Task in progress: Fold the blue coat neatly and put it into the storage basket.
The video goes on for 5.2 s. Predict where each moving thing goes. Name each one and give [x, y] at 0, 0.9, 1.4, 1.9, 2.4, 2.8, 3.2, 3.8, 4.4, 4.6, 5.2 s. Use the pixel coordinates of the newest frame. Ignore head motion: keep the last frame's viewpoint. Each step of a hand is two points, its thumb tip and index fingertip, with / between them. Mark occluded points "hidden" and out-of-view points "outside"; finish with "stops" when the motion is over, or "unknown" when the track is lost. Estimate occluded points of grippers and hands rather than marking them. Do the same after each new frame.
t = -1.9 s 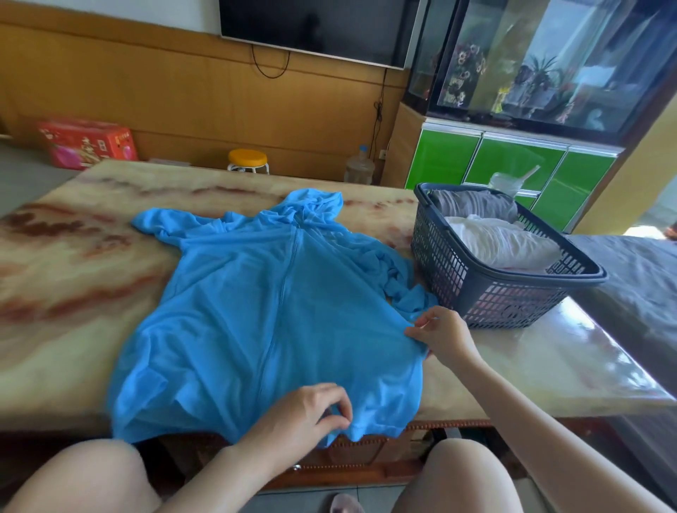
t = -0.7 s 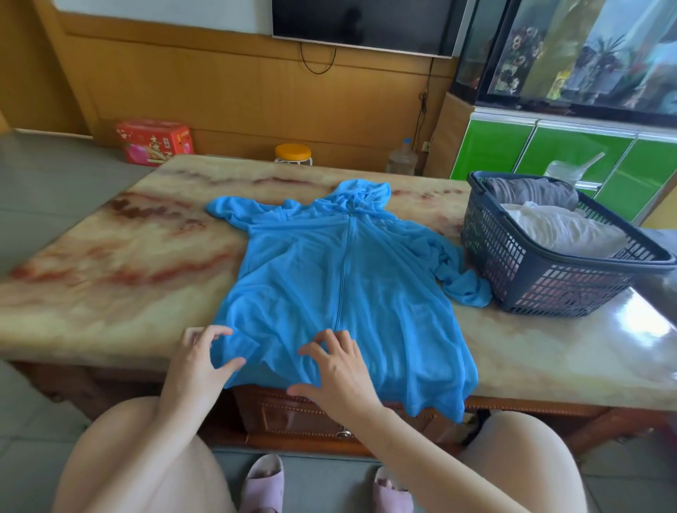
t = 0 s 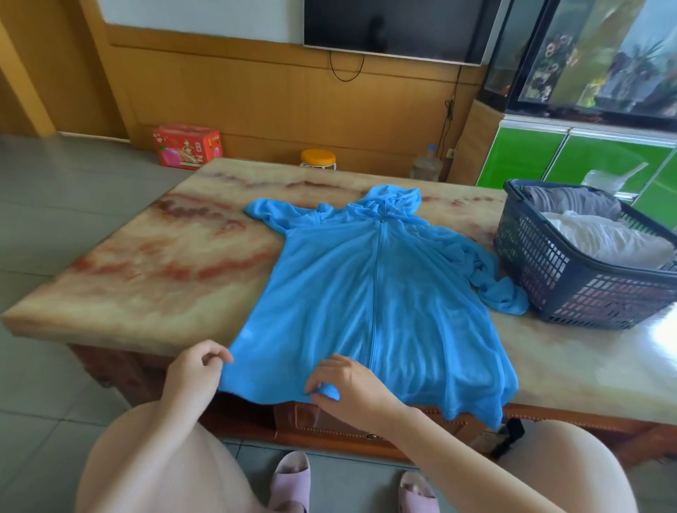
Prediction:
blue hooded coat: [377, 294] [372, 284] [370, 267] [365, 264] [361, 256] [344, 244] [353, 254] [343, 251] [355, 250] [355, 251] [346, 256]
left hand: [210, 363]/[230, 359] [242, 316]/[240, 304] [279, 267]/[271, 254] [270, 258]/[266, 249] [302, 266]/[297, 244] [295, 267]/[293, 255] [295, 257]/[289, 238] [296, 266]/[294, 257] [255, 252]/[263, 240] [260, 248]/[262, 239] [274, 276]/[263, 276]
right hand: [312, 392]/[307, 391] [307, 293]/[296, 290] [283, 237]/[301, 233] [283, 225]/[289, 229] [289, 207]/[289, 208] [233, 159]/[226, 151] [267, 208]/[283, 206] [252, 200]/[254, 201] [293, 209]/[299, 206] [294, 202]/[299, 199] [269, 254]/[255, 250]

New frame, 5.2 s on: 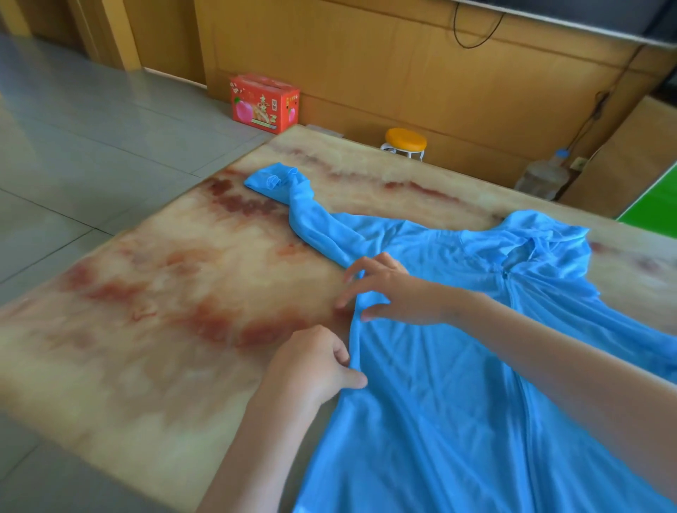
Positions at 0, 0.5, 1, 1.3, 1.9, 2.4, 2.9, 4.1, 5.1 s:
blue hooded coat: [514, 381] [521, 436] [525, 423] [524, 427] [516, 409] [493, 382] [484, 385] [530, 458] [520, 458]
left hand: [366, 374]/[346, 369] [318, 469]/[303, 452] [314, 438]/[292, 402] [418, 385]/[399, 313] [506, 372]/[467, 322] [547, 365]/[531, 321] [531, 364]/[512, 329] [494, 347]/[470, 327] [500, 391]/[513, 382]
right hand: [358, 315]/[336, 302] [343, 331]/[337, 318] [340, 373]/[339, 316] [426, 325]/[428, 283] [541, 323]/[541, 292] [583, 244]/[588, 240] [559, 227]/[553, 230] [602, 419]/[586, 400] [549, 383]/[562, 397]

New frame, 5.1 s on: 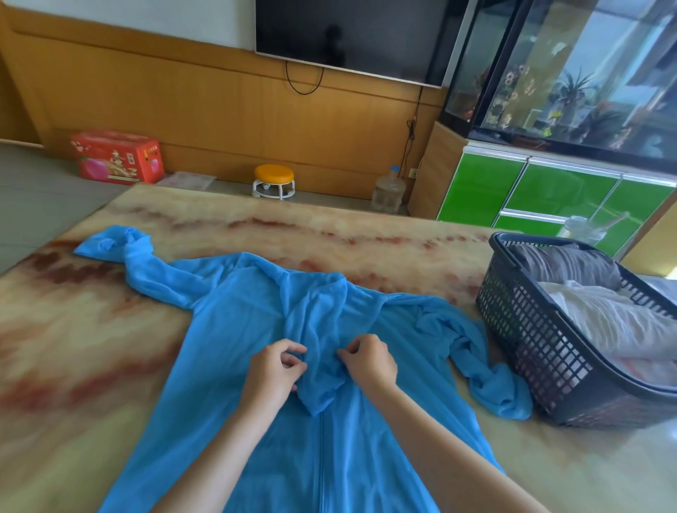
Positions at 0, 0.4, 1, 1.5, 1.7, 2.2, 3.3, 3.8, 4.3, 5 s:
blue hooded coat: [323, 407] [325, 404] [328, 410] [322, 401] [315, 399] [319, 398] [330, 400] [323, 391] [324, 392] [327, 386]
left hand: [302, 365]/[307, 355] [318, 364]/[317, 346] [368, 393]/[361, 341] [402, 355]/[395, 324] [412, 363]/[406, 329] [427, 368]/[414, 331] [293, 334]/[279, 306] [276, 309]/[268, 296] [255, 299]/[226, 293] [250, 269]/[238, 257]
right hand: [340, 348]/[349, 355] [369, 339]/[380, 316] [481, 381]/[478, 358] [433, 297]/[448, 305] [438, 305]/[444, 306] [459, 297]/[451, 275] [346, 302]/[303, 280] [425, 326]/[421, 302] [437, 322]/[428, 312] [421, 320]/[412, 291]

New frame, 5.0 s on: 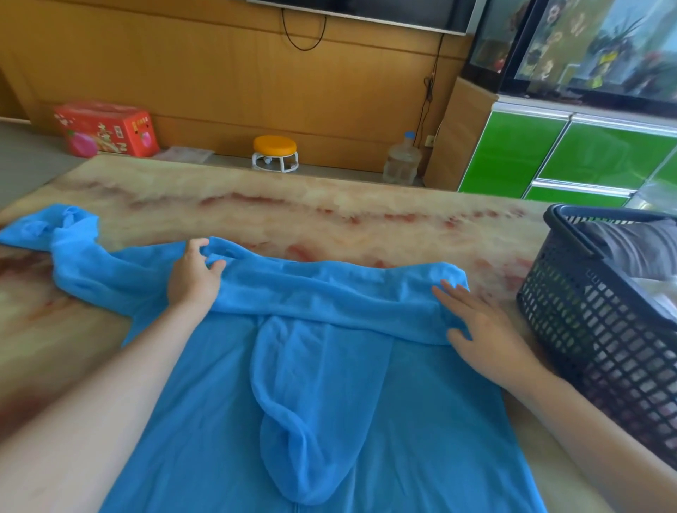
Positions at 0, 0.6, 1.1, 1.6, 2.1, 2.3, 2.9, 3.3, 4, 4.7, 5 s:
blue hooded coat: [312, 423] [320, 421] [321, 420] [300, 420] [263, 411] [260, 414] [277, 409] [312, 406] [310, 409] [332, 406] [332, 405]
left hand: [218, 259]/[203, 243] [207, 267]/[221, 255] [263, 295]/[256, 264] [151, 361]/[163, 325] [143, 377]/[150, 333] [134, 381]/[142, 335] [127, 388]/[136, 338] [126, 387]/[136, 338] [147, 366]/[149, 322] [149, 355]/[148, 319] [191, 323]/[189, 287]
right hand: [443, 327]/[432, 287] [408, 300]/[423, 271] [375, 305]/[391, 272] [179, 297]/[177, 280] [52, 272]/[70, 272] [55, 271]/[77, 265] [158, 213]/[150, 197] [253, 253]/[260, 248] [205, 237]/[197, 242] [421, 263]/[429, 248] [448, 282]/[455, 264]

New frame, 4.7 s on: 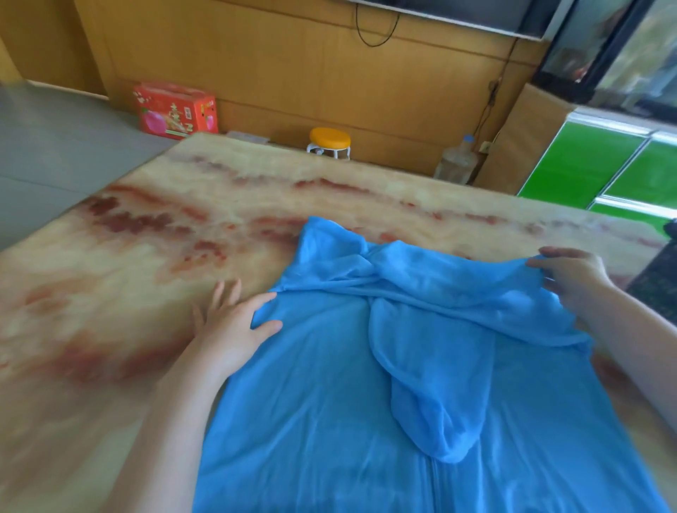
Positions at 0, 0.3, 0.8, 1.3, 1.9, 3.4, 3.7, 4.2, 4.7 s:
blue hooded coat: [428, 386] [425, 386] [415, 389] [413, 391] [413, 390] [425, 381] [436, 385] [476, 397] [478, 398]
left hand: [281, 314]/[275, 283] [318, 291]/[317, 258] [303, 277]/[314, 270] [348, 237]/[352, 224] [365, 270]/[355, 237] [297, 280]/[291, 280] [383, 282]/[384, 272] [466, 331]/[469, 318] [471, 388]/[443, 328]
right hand: [524, 262]/[534, 249] [548, 284]/[554, 268] [568, 291]/[570, 270] [511, 281]/[511, 272] [484, 294]/[494, 268] [323, 240]/[325, 235] [384, 235]/[381, 240] [452, 264]/[462, 281] [417, 291]/[425, 263]

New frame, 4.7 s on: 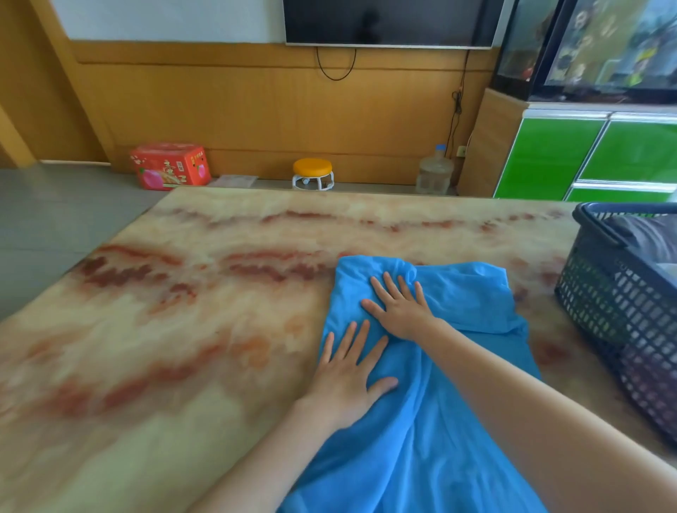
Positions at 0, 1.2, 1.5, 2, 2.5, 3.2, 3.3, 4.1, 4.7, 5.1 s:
blue hooded coat: [428, 391] [456, 509] outside [457, 500] [455, 500] [444, 464] [441, 453] [435, 436] [435, 430] [429, 405]
left hand: [400, 380]/[386, 331] outside outside outside outside [307, 444]/[308, 419] [315, 413]/[308, 381] [341, 374]/[335, 336] [384, 352]/[386, 327] [427, 310]/[413, 283]
right hand: [366, 301]/[375, 275] outside/[351, 510] outside outside outside [428, 435]/[434, 417] [422, 408]/[434, 393] [404, 358]/[406, 330] [490, 350]/[486, 335] [487, 349]/[484, 330]

